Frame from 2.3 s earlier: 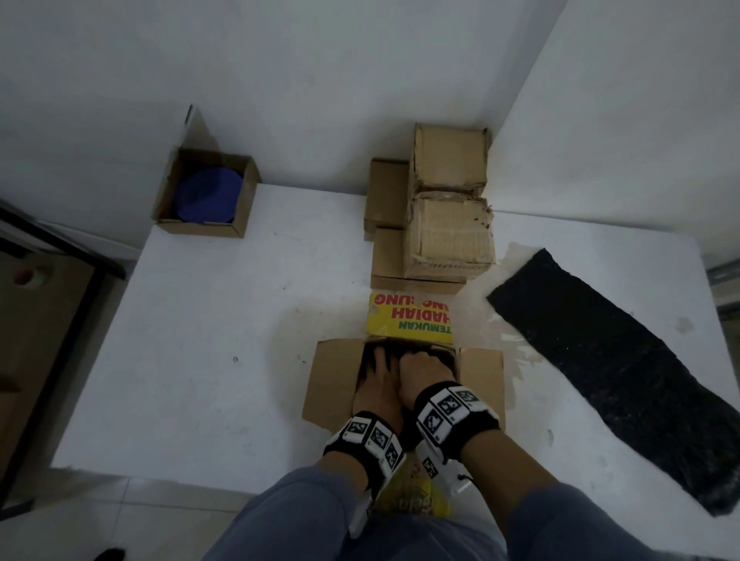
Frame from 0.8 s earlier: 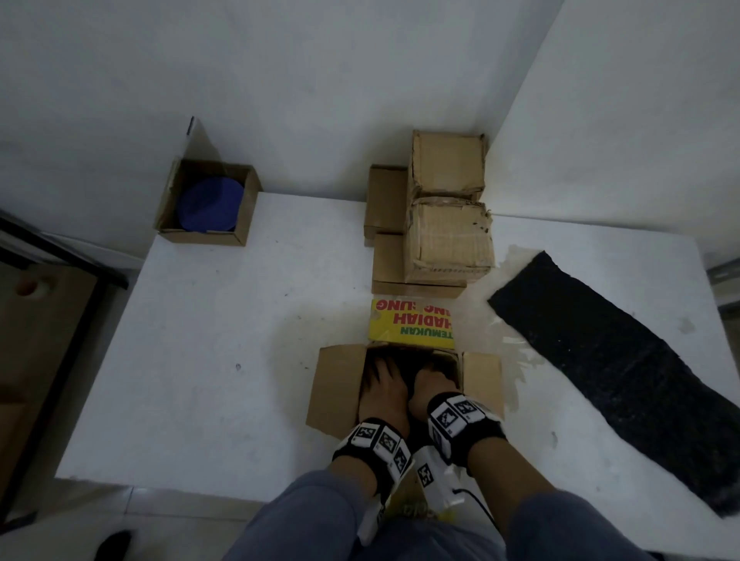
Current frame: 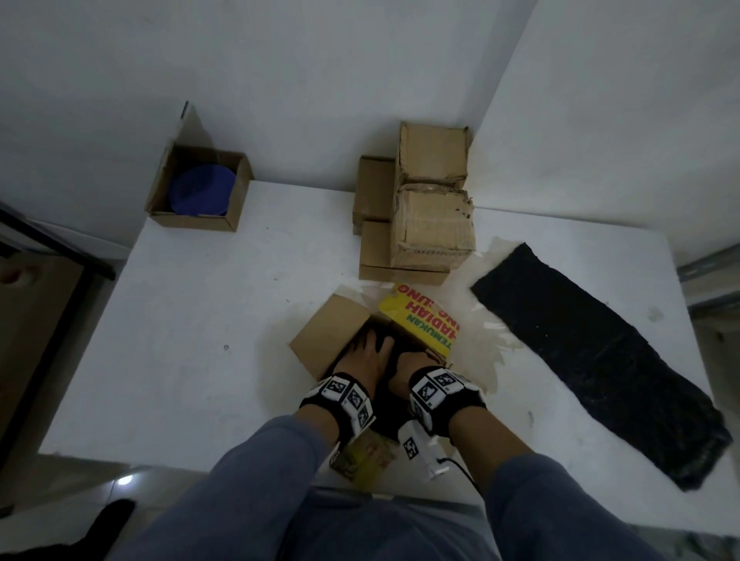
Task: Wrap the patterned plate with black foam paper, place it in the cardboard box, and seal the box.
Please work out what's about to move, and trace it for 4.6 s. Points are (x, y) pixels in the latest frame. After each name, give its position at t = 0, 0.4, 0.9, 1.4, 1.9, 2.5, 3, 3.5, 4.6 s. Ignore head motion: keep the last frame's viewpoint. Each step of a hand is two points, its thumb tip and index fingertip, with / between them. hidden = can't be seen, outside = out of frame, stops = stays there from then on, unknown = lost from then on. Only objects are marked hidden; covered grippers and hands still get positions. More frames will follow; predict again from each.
cardboard box with yellow printed inner flaps: (386, 375) (379, 372) (407, 378) (411, 389) stops
black foam paper bundle: (388, 364) (380, 384) (407, 362) (412, 370) (415, 371) (412, 362) (410, 367) stops
left hand: (375, 381)/(383, 338) (382, 363)/(398, 340) (364, 400)/(367, 411) (378, 407)/(388, 396) (400, 406)/(402, 352) (397, 385)/(394, 341) (400, 393)/(394, 339) (399, 401)/(390, 345) (413, 387)/(406, 341)
right hand: (394, 377)/(402, 383) (396, 387)/(407, 385) (392, 435)/(411, 429) (408, 424)/(415, 425) (421, 386)/(427, 380) (415, 381)/(418, 381) (413, 372)/(426, 354) (417, 379)/(430, 351) (420, 367)/(423, 345)

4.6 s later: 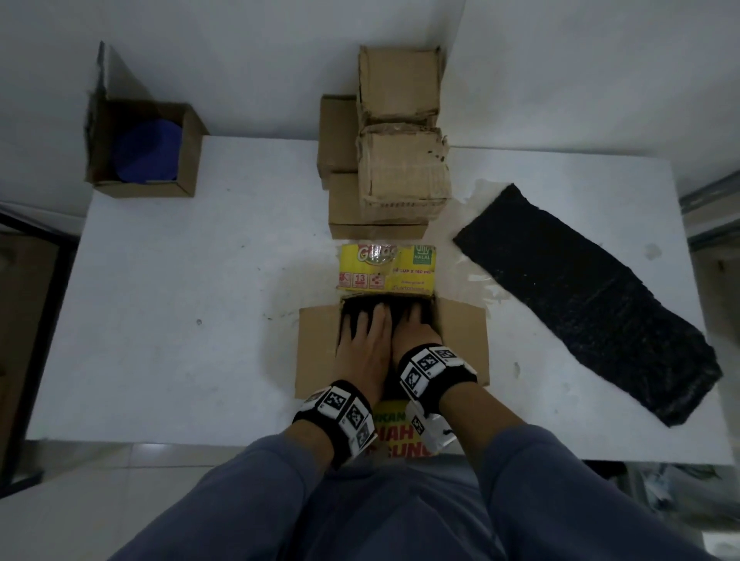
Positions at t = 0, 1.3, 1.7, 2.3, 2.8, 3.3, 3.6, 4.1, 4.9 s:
black foam paper bundle: (390, 330) (388, 331) (386, 332) (388, 333) (387, 330) (386, 345) stops
left hand: (392, 349)/(383, 303) (384, 352)/(372, 306) (383, 348)/(366, 303) (382, 353)/(364, 304) (384, 360)/(369, 304) (370, 358)/(370, 305) (370, 352)/(373, 303) (375, 341)/(372, 300) (377, 342)/(371, 300)
right hand: (399, 328)/(403, 305) (398, 341)/(401, 313) (392, 339)/(405, 305) (393, 347)/(407, 316) (392, 339)/(398, 331) (396, 341)/(407, 305) (398, 340)/(406, 306) (397, 337)/(398, 303) (403, 338)/(393, 304)

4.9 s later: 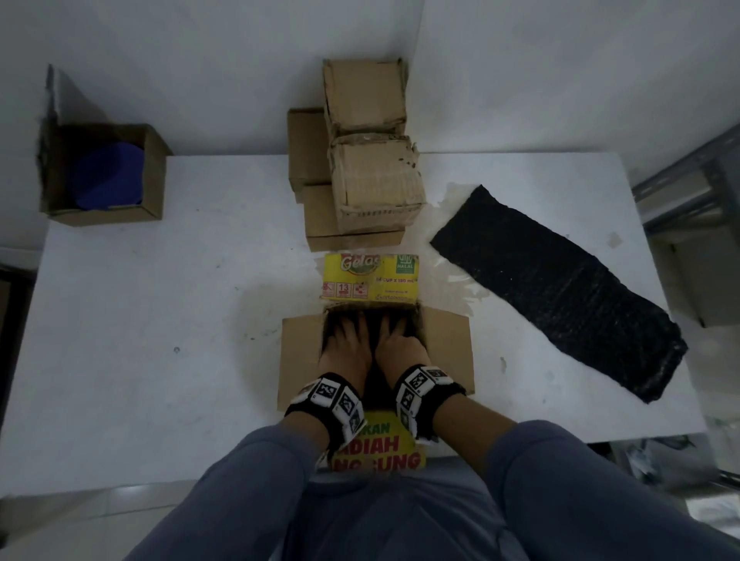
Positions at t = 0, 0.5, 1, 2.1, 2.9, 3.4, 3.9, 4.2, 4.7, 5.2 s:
cardboard box with yellow printed inner flaps: (373, 357) (375, 362) (374, 362) (372, 360) (344, 343) (344, 337) (348, 330) stops
left hand: (365, 350)/(356, 309) (367, 357)/(356, 309) (307, 341)/(280, 314) (326, 423)/(339, 380) (281, 349)/(278, 339) (306, 322)/(296, 310) (330, 317)/(305, 300) (332, 317)/(314, 302) (351, 302)/(328, 284) (371, 335)/(338, 291)
right hand: (392, 343)/(378, 310) (391, 342)/(374, 308) (436, 341)/(457, 315) (429, 415)/(405, 370) (403, 318)/(403, 301) (374, 370)/(366, 350) (373, 369)/(370, 343) (367, 372)/(358, 327) (365, 371)/(364, 339) (388, 349)/(389, 318)

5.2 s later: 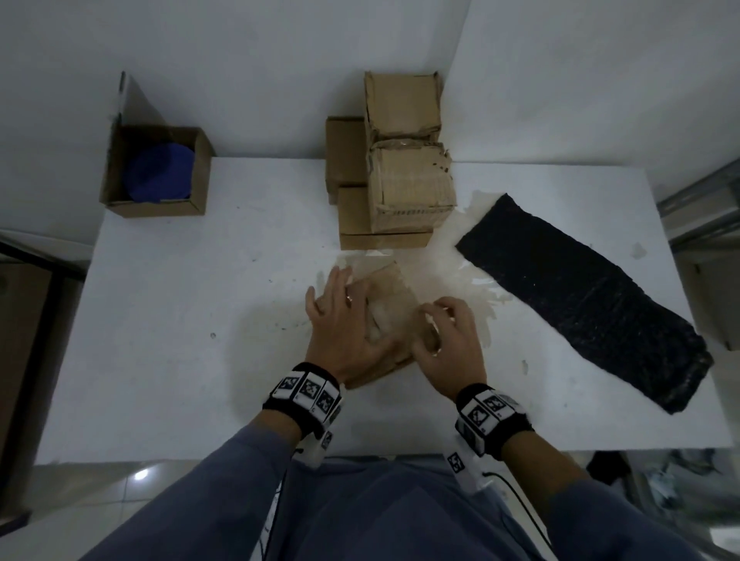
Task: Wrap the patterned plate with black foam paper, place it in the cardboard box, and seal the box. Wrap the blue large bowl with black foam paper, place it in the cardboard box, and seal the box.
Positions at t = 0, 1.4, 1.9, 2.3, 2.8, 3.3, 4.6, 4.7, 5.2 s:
cardboard box with yellow printed inner flaps: (379, 322) (282, 153) stops
brown Malkist cardboard box: (158, 174) (158, 174) (158, 174) hidden hidden hidden (409, 336) (416, 334) (417, 334)
blue large bowl: (160, 172) (160, 172) (160, 172) hidden hidden hidden (410, 335) (416, 333) (420, 334)
left hand: (400, 329)/(369, 286) (279, 189)/(292, 151) unknown
right hand: (415, 343)/(418, 313) (371, 331)/(372, 329) unknown

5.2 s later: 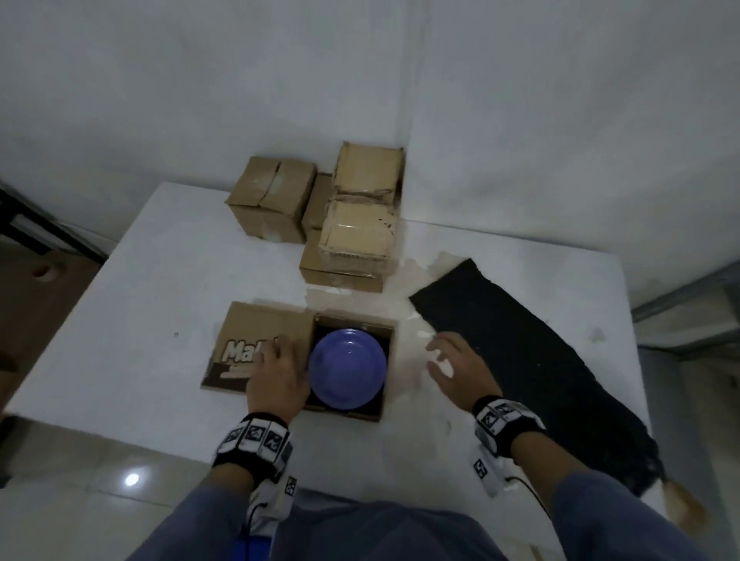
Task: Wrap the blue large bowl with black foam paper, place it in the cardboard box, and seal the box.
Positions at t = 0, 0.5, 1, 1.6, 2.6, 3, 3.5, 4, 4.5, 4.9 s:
brown Malkist cardboard box: (343, 368) (349, 364) (338, 367) (338, 367) (338, 367) (338, 367) (304, 359) (322, 362) (333, 365) (332, 367)
long black foam paper sheet: (538, 368) (523, 368) (493, 365) (463, 282) (479, 254) (412, 324) (353, 363) (353, 362) (351, 365) (349, 367)
left hand: (298, 384)/(287, 356) (358, 360)/(363, 347) (465, 348)/(430, 318) (434, 231)/(442, 211) (444, 215)/(444, 190) (386, 292)/(389, 298) (305, 346)/(295, 322) (317, 378)/(336, 334) (326, 358)/(337, 323) (319, 372)/(345, 324)
right hand: (429, 366)/(428, 353) (514, 369)/(552, 324) (505, 320)/(504, 318) (532, 261)/(539, 231) (534, 213)/(538, 191) (440, 296)/(441, 263) (365, 355)/(364, 333) (369, 386)/(360, 343) (369, 391)/(362, 332) (363, 390)/(363, 334)

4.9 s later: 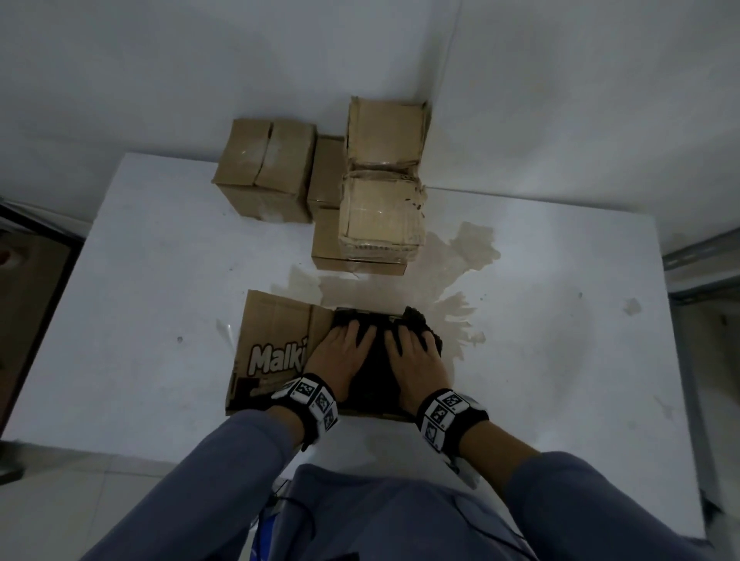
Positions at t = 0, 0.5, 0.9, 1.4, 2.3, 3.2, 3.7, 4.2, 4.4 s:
brown Malkist cardboard box: (358, 363) (362, 364) (363, 364) (360, 364) (363, 364) (363, 361) (351, 351) (351, 344) (352, 340)
left hand: (347, 373)/(370, 319) (339, 377)/(358, 329) (346, 374)/(371, 327) (338, 369)/(356, 339) (344, 384)/(368, 326) (352, 384)/(379, 328) (372, 397)/(366, 337) (351, 385)/(364, 325) (359, 392)/(351, 334)
right hand: (396, 387)/(390, 328) (400, 380)/(393, 326) (395, 374)/(383, 322) (398, 369)/(399, 336) (400, 385)/(381, 325) (381, 399)/(394, 332) (387, 373)/(396, 363) (389, 373)/(379, 340) (396, 387)/(382, 337)

